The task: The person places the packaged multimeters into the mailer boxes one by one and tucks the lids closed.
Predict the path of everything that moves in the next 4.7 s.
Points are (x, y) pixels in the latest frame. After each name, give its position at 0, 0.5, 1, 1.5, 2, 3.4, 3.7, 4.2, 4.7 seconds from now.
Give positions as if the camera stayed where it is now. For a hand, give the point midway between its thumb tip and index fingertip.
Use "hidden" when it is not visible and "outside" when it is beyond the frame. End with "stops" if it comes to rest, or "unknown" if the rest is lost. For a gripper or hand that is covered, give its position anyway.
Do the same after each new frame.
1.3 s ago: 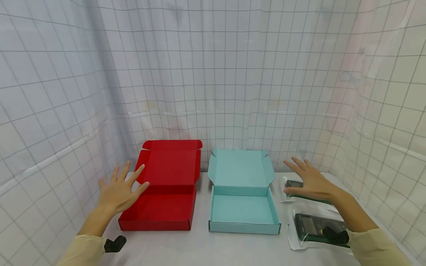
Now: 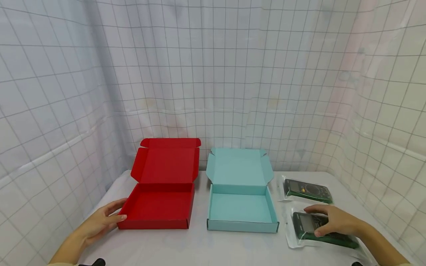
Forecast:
green multimeter in plastic bag: (324, 230) (324, 230) (325, 224) (319, 205) (304, 190) (267, 185) (259, 184) (244, 182) (229, 181)
right hand: (302, 218) (301, 225) (302, 219) (296, 202) (282, 187) (247, 180) (239, 179) (225, 180) (211, 178)

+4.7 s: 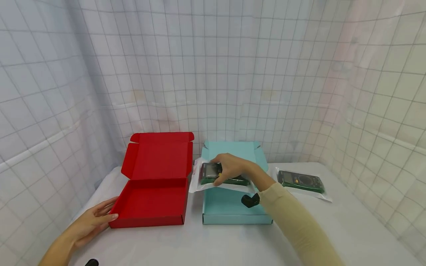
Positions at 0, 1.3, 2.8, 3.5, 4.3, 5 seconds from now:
green multimeter in plastic bag: (224, 176) (177, 188) (153, 199) (151, 202) (154, 206) (154, 205)
right hand: (205, 173) (160, 191) (134, 200) (135, 199) (141, 203) (155, 191)

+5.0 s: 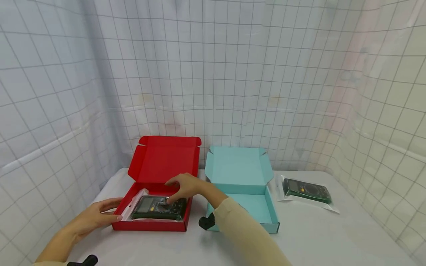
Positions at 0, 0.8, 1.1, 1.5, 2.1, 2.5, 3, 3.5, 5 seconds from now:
left hand: (115, 207) (114, 170) (120, 162) (128, 163) (131, 164) (130, 165) (130, 167) (127, 170) (124, 182)
right hand: (160, 194) (181, 163) (192, 157) (188, 161) (184, 162) (184, 162) (184, 164) (183, 165) (179, 179)

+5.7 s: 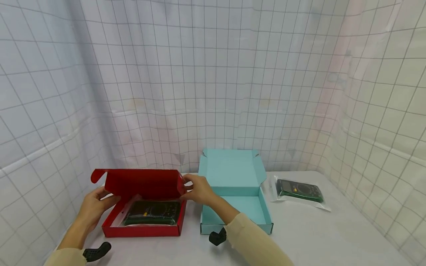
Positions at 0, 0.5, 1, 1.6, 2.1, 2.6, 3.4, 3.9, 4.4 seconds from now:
red mailer box: (146, 202) (145, 202) (144, 204) (144, 206) (144, 210) stops
left hand: (114, 190) (101, 190) (99, 189) (101, 193) (91, 197) (89, 196) (89, 211) (87, 217) (89, 224)
right hand: (173, 190) (173, 190) (171, 187) (170, 191) (173, 194) (171, 193) (165, 204) (165, 208) (165, 215)

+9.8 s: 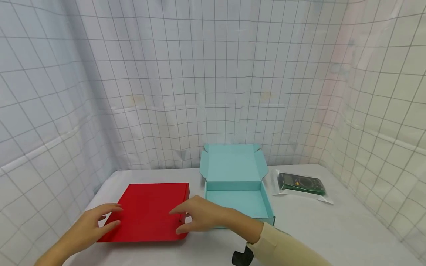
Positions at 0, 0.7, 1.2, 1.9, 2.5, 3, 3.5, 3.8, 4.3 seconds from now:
left hand: (116, 216) (117, 222) (117, 222) (117, 222) (117, 222) (116, 225) (114, 222) (111, 221) (110, 222)
right hand: (166, 222) (177, 237) (178, 238) (176, 232) (173, 229) (172, 232) (166, 225) stops

